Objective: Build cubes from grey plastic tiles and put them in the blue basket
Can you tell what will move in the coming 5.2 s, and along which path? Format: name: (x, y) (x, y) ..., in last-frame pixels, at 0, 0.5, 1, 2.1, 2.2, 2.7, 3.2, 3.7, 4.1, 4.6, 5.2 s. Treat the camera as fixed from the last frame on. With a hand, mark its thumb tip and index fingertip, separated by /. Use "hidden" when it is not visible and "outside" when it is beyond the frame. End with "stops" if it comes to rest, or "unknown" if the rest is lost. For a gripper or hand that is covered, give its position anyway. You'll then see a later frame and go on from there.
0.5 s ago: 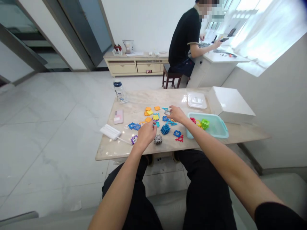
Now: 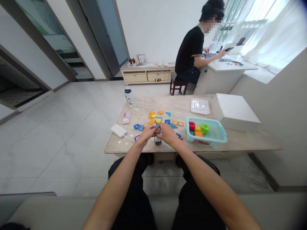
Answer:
small grey plastic tile: (158, 130) (157, 128) (160, 127) (159, 132) (160, 136) (159, 138) hidden hidden hidden hidden hidden
small grey plastic tile: hidden hidden hidden hidden hidden hidden hidden hidden hidden (171, 121) (161, 127)
left hand: (161, 127)/(160, 130) (161, 130)/(158, 130) (158, 122)/(160, 128) (154, 127)/(153, 127) (148, 125)/(149, 124) (147, 126)/(148, 126) (162, 133)/(162, 131) (162, 136)/(162, 135) (164, 138)/(163, 138) (163, 137)/(163, 136) (164, 129)/(163, 131)
right hand: (158, 134)/(156, 125) (158, 132)/(159, 131) (161, 128)/(162, 129) (159, 136)/(158, 131) (160, 139)/(159, 134) (160, 143)/(158, 137) (174, 123)/(172, 122) (172, 124)/(171, 120) (171, 123)/(171, 119) (171, 123)/(170, 120) (163, 130)/(160, 127)

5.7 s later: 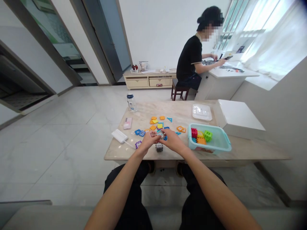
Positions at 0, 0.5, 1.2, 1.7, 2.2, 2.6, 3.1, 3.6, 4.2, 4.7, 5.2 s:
stack of grey plastic tiles: (159, 148) (159, 148) (159, 148) (159, 148) (159, 148) (159, 148) (158, 146) (159, 146) (158, 144) (162, 136) (161, 131)
small grey plastic tile: (160, 135) (157, 134) (159, 134) (158, 134) (160, 142) (159, 142) hidden hidden hidden hidden hidden
left hand: (163, 135)/(157, 134) (159, 136)/(157, 134) (160, 134)/(160, 134) (158, 135)/(157, 134) (147, 128)/(146, 126) (148, 129)/(147, 126) (148, 128)/(147, 126) (147, 127)/(147, 125) (149, 128)/(148, 126) (154, 128)/(153, 130) (167, 131)/(164, 130)
right hand: (158, 140)/(158, 131) (157, 139)/(156, 132) (159, 139)/(157, 134) (158, 140)/(156, 134) (161, 145)/(160, 140) (160, 147)/(160, 142) (160, 151)/(158, 141) (162, 152)/(157, 142) (161, 147)/(157, 139) (162, 141)/(162, 133) (163, 137)/(161, 130)

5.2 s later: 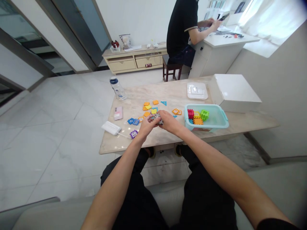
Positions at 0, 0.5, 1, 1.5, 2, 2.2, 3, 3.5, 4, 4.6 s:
stack of grey plastic tiles: (155, 118) (152, 114) (154, 112) (149, 112) (149, 112) (152, 113) (151, 113) (151, 113) (151, 114) (150, 120)
left hand: (162, 118)/(158, 116) (158, 119)/(149, 108) (156, 122)/(150, 109) (153, 119)/(144, 109) (152, 119)/(144, 109) (153, 121)/(147, 110) (153, 121)/(147, 110) (154, 122)/(148, 109) (154, 121)/(148, 110) (158, 120)/(154, 118)
right hand: (158, 124)/(156, 117) (156, 114)/(160, 106) (149, 115)/(152, 110) (145, 115)/(149, 112) (145, 116)/(150, 108) (145, 115)/(151, 109) (145, 114)/(149, 110) (145, 116)/(149, 110) (145, 115)/(149, 110) (153, 126)/(147, 113)

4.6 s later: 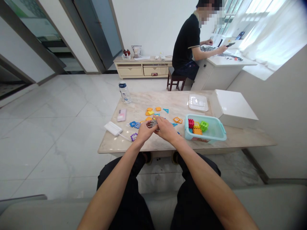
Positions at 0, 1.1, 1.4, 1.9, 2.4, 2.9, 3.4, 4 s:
stack of grey plastic tiles: (153, 124) (154, 125) (154, 125) (154, 124) (155, 124) (153, 119) (157, 119) (147, 118)
left hand: (160, 125)/(156, 123) (159, 125)/(157, 123) (160, 125)/(157, 123) (158, 124)/(156, 122) (159, 124)/(156, 122) (157, 124)/(149, 114) (158, 125)/(152, 115) (152, 118)/(147, 114)
right hand: (155, 130)/(151, 117) (156, 129)/(155, 121) (156, 129)/(156, 124) (156, 128)/(154, 118) (156, 128)/(156, 120) (151, 122)/(152, 121) (152, 119)/(154, 117) (159, 124)/(156, 114)

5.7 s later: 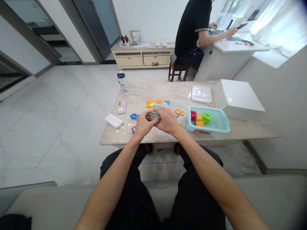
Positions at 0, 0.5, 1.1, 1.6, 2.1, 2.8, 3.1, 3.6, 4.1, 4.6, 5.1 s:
stack of grey plastic tiles: (153, 116) (153, 116) (152, 117) (151, 117) (151, 112) (156, 112) (152, 118) (155, 118) (156, 117) (155, 116) (176, 112)
left hand: (161, 119)/(155, 112) (160, 118)/(157, 113) (160, 120)/(155, 112) (160, 119)/(154, 111) (151, 111)/(152, 111) (157, 113)/(156, 113) (159, 123)/(156, 114) (155, 124)/(154, 115) (155, 124)/(155, 116) (156, 122)/(154, 113) (184, 118)/(177, 105)
right hand: (154, 122)/(151, 110) (152, 123)/(150, 113) (155, 121)/(150, 113) (154, 120)/(148, 112) (154, 119)/(157, 106) (154, 114)/(154, 112) (154, 118)/(156, 115) (149, 123)/(152, 121) (150, 123)/(156, 119) (150, 119)/(154, 118) (214, 111)/(206, 111)

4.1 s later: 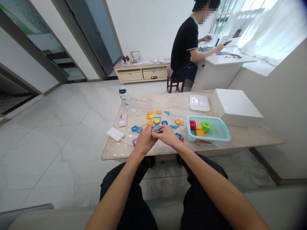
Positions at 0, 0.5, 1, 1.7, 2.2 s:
stack of grey plastic tiles: (157, 130) (156, 129) (176, 124) (217, 129) (214, 131)
left hand: (156, 136)/(156, 128) (157, 134)/(155, 126) (183, 129)/(175, 117) (217, 134)/(219, 129) (213, 137)/(214, 133)
right hand: (151, 135)/(157, 131) (151, 131)/(155, 130) (211, 122)/(204, 121) (239, 181)/(234, 178) (238, 182)/(233, 181)

